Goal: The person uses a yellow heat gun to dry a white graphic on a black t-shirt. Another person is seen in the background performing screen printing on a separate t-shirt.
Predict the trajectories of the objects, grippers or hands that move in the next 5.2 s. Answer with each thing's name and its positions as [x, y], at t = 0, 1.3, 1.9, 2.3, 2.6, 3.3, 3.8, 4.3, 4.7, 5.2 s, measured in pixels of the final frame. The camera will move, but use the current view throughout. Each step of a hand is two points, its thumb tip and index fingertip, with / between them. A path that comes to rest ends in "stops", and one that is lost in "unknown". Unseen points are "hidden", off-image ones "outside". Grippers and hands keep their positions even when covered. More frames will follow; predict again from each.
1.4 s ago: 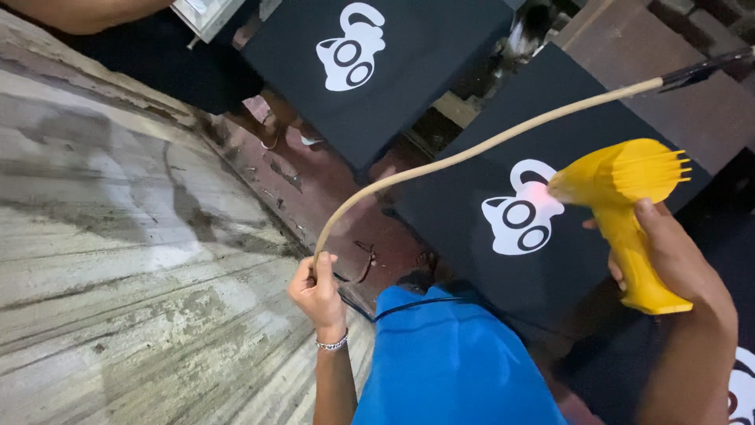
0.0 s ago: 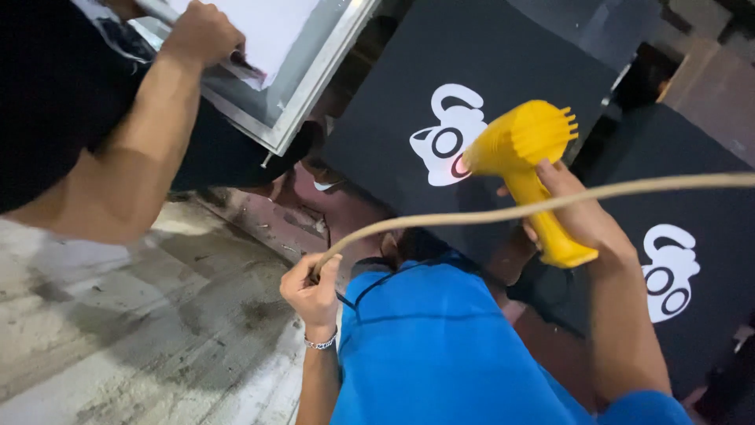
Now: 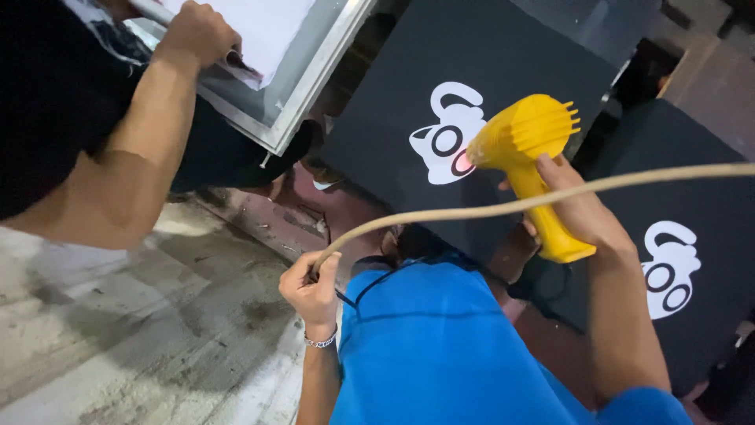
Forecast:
yellow heat gun: [527, 153] [483, 141] [484, 124] [508, 110] [530, 122] [487, 77] [528, 82] [500, 155] [476, 175] [504, 150]
stiff beige cable: [519, 205] [503, 187] [503, 193] [513, 195] [515, 184] [520, 219] [522, 293] [524, 270] [522, 254] [516, 251]
left hand: [332, 255]/[337, 260] [313, 244]/[318, 254] [315, 243]/[320, 256] [324, 244]/[330, 250] [321, 243]/[326, 249] [332, 260]/[335, 261] [353, 287]/[347, 288] [355, 276]/[349, 276] [350, 270]/[345, 273] [344, 266]/[339, 269]
right hand: [540, 161]/[511, 165] [484, 141]/[478, 126] [488, 110]/[477, 115] [521, 103]/[500, 106] [546, 110]/[522, 119] [499, 68]/[471, 76] [539, 75]/[515, 75] [511, 158]/[490, 151] [483, 182]/[468, 169] [513, 149]/[493, 138]

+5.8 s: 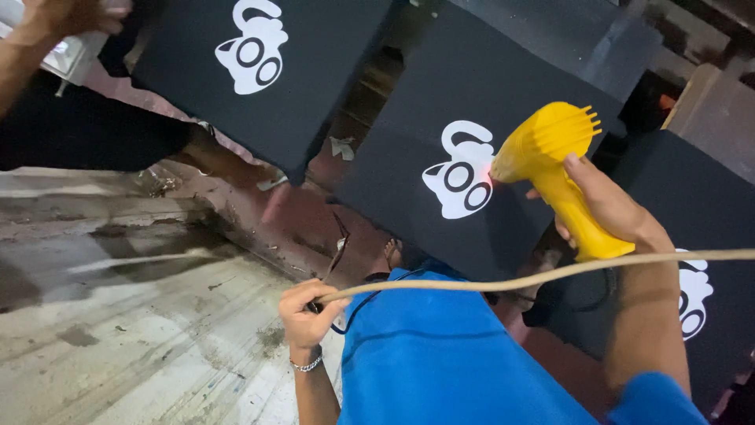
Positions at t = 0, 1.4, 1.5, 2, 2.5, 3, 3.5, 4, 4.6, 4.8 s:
yellow heat gun: [550, 164] [407, 139] [420, 142] [420, 151] [430, 138] [428, 142] [462, 129] [430, 138] [387, 96] [407, 85]
stiff beige cable: [537, 279] [447, 339] [450, 340] [463, 317] [464, 327] [475, 314] [479, 306] [482, 313] [479, 300] [482, 304]
left hand: [350, 300]/[345, 297] [325, 314]/[302, 311] [321, 317]/[295, 313] [311, 319]/[294, 320] [315, 313]/[296, 315] [320, 306]/[300, 308] [318, 304]/[295, 307] [323, 304]/[303, 306] stops
right hand: [566, 156]/[529, 164] [412, 147]/[404, 149] [422, 145]/[415, 147] [427, 151]/[413, 157] [429, 146]/[424, 139] [432, 146]/[426, 142] [462, 138]/[450, 130] [433, 144]/[424, 139] [387, 93]/[382, 100] [404, 85]/[398, 89]

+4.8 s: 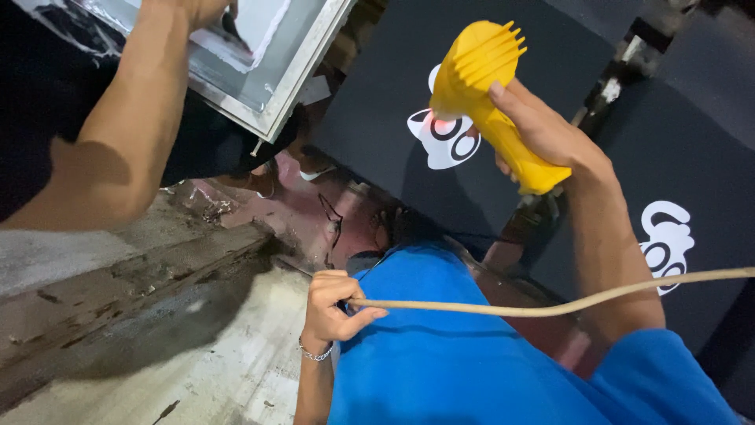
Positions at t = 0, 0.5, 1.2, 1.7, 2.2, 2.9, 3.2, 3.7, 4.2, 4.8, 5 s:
yellow heat gun: [483, 91] [501, 102] [525, 112] [545, 84] [528, 83] [515, 70] [496, 81] [486, 34] [529, 46] [500, 37] [476, 45]
stiff beige cable: [552, 312] [553, 309] [556, 300] [548, 301] [544, 296] [541, 300] [539, 300] [536, 301] [538, 303] [540, 303] [541, 293]
left hand: [387, 312]/[358, 314] [387, 309]/[360, 312] [384, 300]/[360, 305] [381, 301]/[357, 305] [379, 301]/[356, 305] [380, 303]/[357, 307] [378, 302]/[357, 307] [377, 305]/[355, 310] [376, 303]/[354, 308] [378, 304]/[356, 309] [367, 303]/[345, 308]
right hand: [491, 94]/[463, 92] [510, 108]/[486, 99] [547, 112]/[510, 112] [561, 83]/[527, 80] [552, 77]/[510, 81] [526, 71]/[490, 69] [510, 80]/[480, 80] [493, 33]/[463, 32] [540, 44]/[510, 38] [510, 26]/[478, 25] [490, 48]/[455, 48]

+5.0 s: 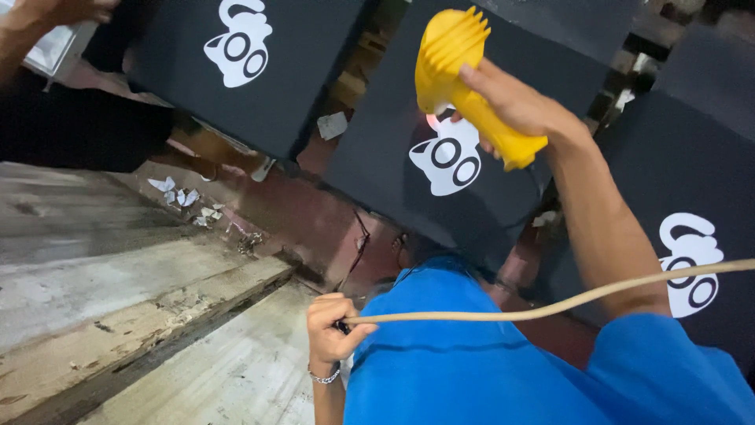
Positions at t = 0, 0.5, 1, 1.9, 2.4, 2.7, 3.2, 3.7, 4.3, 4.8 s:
yellow heat gun: [458, 78] [525, 171] [489, 182] [469, 141] [485, 150] [478, 154] [455, 132] [463, 133] [443, 111] [438, 116]
stiff beige cable: [549, 309] [554, 329] [532, 300] [531, 316] [601, 321] [589, 339] [593, 333] [586, 336] [582, 342] [575, 335]
left hand: [375, 324]/[355, 330] [369, 327]/[353, 330] [391, 301]/[366, 309] [460, 311]/[416, 311] [470, 321]/[428, 320] [443, 326]/[406, 330] [449, 335]/[406, 338] [438, 326]/[400, 330] [433, 334]/[399, 338] [429, 333]/[395, 335]
right hand: [466, 81]/[442, 81] [533, 177]/[512, 163] [506, 181]/[478, 191] [474, 138]/[460, 138] [495, 145]/[473, 154] [488, 150]/[467, 154] [464, 136]/[450, 139] [461, 124]/[456, 121] [452, 107]/[437, 111] [451, 106]/[428, 120]

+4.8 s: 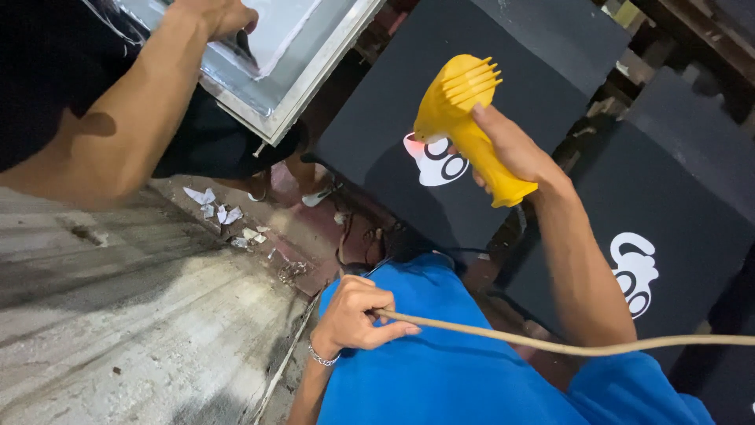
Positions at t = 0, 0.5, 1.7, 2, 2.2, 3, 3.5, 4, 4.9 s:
yellow heat gun: [461, 116] [467, 142] [516, 161] [498, 114] [483, 103] [500, 113] [514, 137] [487, 115] [465, 74]
stiff beige cable: [559, 348] [553, 356] [557, 353] [559, 350] [558, 351] [561, 348] [561, 351] [557, 349] [523, 340]
left hand: [420, 329]/[383, 328] [411, 329]/[374, 328] [412, 329]/[376, 326] [414, 327]/[381, 325] [415, 327]/[380, 325] [415, 325]/[379, 321] [414, 325]/[379, 323] [413, 325]/[377, 323] [374, 316]/[341, 318]
right hand: [481, 110]/[447, 117] [487, 139]/[459, 140] [530, 160]/[498, 159] [515, 110]/[485, 113] [496, 98]/[465, 104] [516, 108]/[481, 115] [538, 130]/[502, 136] [501, 111]/[473, 115] [470, 64]/[456, 60]

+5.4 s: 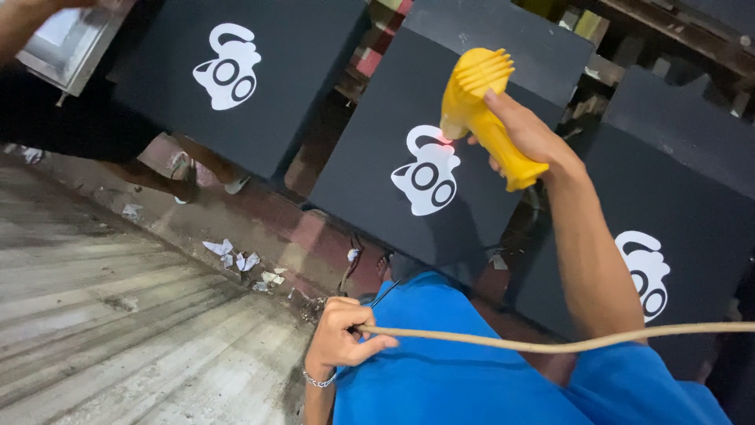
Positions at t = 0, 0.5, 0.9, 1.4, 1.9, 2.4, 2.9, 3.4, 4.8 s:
yellow heat gun: [481, 106] [473, 130] [562, 139] [498, 144] [468, 150] [476, 150] [480, 165] [445, 138] [446, 117]
stiff beige cable: [554, 348] [537, 334] [499, 271] [513, 253] [522, 265] [543, 303] [552, 308] [542, 305] [516, 290]
left hand: [398, 341]/[366, 342] [385, 328]/[360, 332] [384, 276]/[372, 277] [373, 276]/[356, 288] [347, 314]/[326, 333] [364, 327]/[340, 344] [375, 333]/[349, 345] [363, 331]/[336, 345] [334, 327]/[314, 340]
right hand: [487, 98]/[466, 107] [488, 125]/[471, 133] [583, 131]/[547, 137] [514, 137]/[486, 148] [475, 139]/[462, 146] [482, 144]/[473, 138] [486, 153]/[472, 155] [453, 133]/[444, 130] [455, 108]/[441, 113]

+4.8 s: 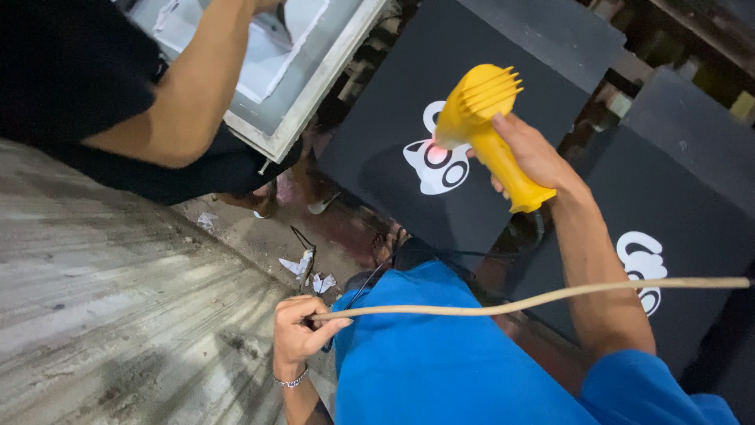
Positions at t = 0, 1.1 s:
yellow heat gun: [481, 123] [503, 152]
right hand: [494, 116]/[474, 117] [510, 154]/[493, 146]

